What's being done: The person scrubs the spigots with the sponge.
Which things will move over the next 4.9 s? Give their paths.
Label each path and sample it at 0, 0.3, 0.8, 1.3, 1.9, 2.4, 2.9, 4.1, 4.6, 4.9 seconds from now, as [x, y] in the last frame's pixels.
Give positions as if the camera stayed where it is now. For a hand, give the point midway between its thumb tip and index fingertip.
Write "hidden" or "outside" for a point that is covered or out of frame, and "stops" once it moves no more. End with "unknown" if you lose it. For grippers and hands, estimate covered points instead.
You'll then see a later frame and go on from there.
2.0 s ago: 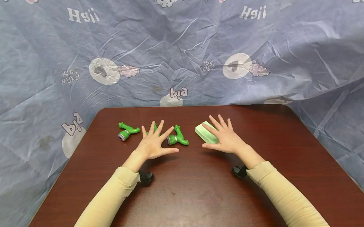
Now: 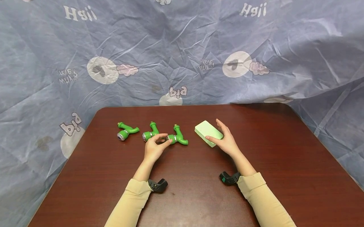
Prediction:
green plastic spigot: [179, 138] [179, 138] [179, 138] [180, 138] [179, 139] [179, 134] [182, 128] [190, 128] [192, 131] [193, 129]
light green sponge: [209, 133] [209, 133] [209, 133] [209, 134] [207, 131] [204, 124] [199, 120] [203, 116] [195, 121] [212, 112]
left hand: [173, 137] [174, 138] [175, 139] [175, 140] [174, 141] [172, 136] [175, 130] [182, 130] stops
right hand: [216, 128] [216, 131] [217, 136] [217, 136] [216, 132] [215, 128] [212, 123] [214, 121] [207, 123] [222, 116]

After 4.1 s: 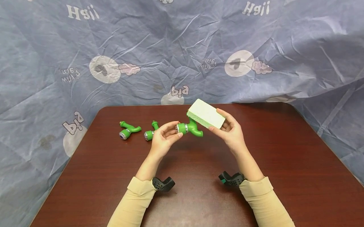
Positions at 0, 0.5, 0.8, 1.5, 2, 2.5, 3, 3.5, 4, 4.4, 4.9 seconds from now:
green plastic spigot: [192, 127] [194, 131] [195, 129] [191, 125] [190, 124] [189, 122] [193, 125] [193, 125] [190, 131] [187, 133] [191, 139]
light green sponge: [206, 115] [198, 120] [215, 111] [215, 112] [214, 116] [214, 119] [216, 114] [213, 114] [208, 116] [208, 117] [201, 122]
left hand: [184, 129] [186, 130] [187, 130] [182, 127] [180, 125] [179, 125] [182, 127] [184, 132] [190, 139] [189, 139] [192, 142]
right hand: [217, 120] [210, 123] [225, 115] [226, 116] [226, 119] [226, 122] [228, 117] [225, 117] [220, 120] [220, 121] [215, 125]

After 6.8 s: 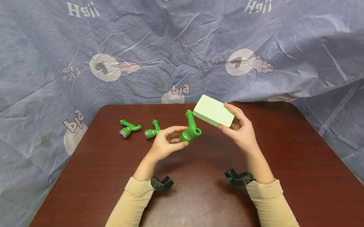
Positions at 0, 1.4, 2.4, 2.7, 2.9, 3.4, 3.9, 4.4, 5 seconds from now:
green plastic spigot: [192, 130] [181, 116] [185, 121] [185, 125] [186, 126] [186, 132] stops
light green sponge: [214, 112] [213, 118] [208, 113] [203, 119] [205, 116] [201, 121] stops
left hand: [191, 137] [177, 122] [179, 125] [179, 125] [179, 125] [183, 128] stops
right hand: [226, 116] [224, 121] [219, 118] [215, 122] [217, 120] [213, 124] stops

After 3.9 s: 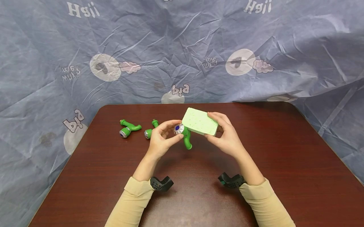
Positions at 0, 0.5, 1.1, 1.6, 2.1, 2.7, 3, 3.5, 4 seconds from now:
green plastic spigot: [186, 133] [186, 134] [184, 133] [185, 134] [184, 133] [183, 141] [183, 132] stops
light green sponge: [200, 122] [201, 122] [200, 122] [200, 122] [202, 121] [198, 126] [208, 114] [207, 115] [204, 123]
right hand: [211, 124] [213, 124] [212, 124] [212, 124] [213, 123] [211, 127] [218, 120] [218, 120] [216, 126]

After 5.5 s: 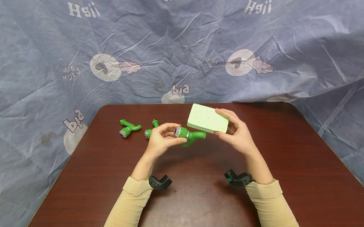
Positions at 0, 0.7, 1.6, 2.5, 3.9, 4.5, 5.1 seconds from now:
green plastic spigot: [191, 136] [191, 134] [190, 136] [192, 135] [193, 128] [193, 131] [187, 122]
light green sponge: [208, 119] [206, 122] [203, 125] [204, 124] [207, 114] [202, 117] [211, 115]
left hand: [186, 134] [185, 134] [184, 131] [184, 130] [184, 130] [185, 131] [178, 125]

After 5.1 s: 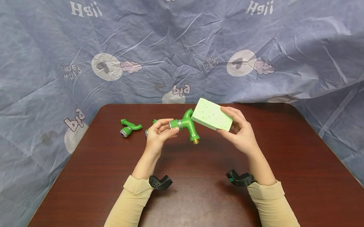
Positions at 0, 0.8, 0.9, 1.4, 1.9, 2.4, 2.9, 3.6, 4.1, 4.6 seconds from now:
green plastic spigot: [188, 122] [178, 116] [180, 117] [179, 121] [180, 119] [186, 128] [186, 134] [184, 137] stops
light green sponge: [212, 115] [209, 120] [212, 122] [199, 126] [216, 118] [227, 110] [226, 110] [226, 111] [224, 113] hidden
left hand: [179, 125] [172, 121] [173, 121] [177, 122] [174, 122] [180, 128] [181, 133] [179, 135] [177, 135] [155, 125]
right hand: [224, 120] [222, 125] [224, 126] [211, 131] [227, 123] [238, 115] [238, 116] stops

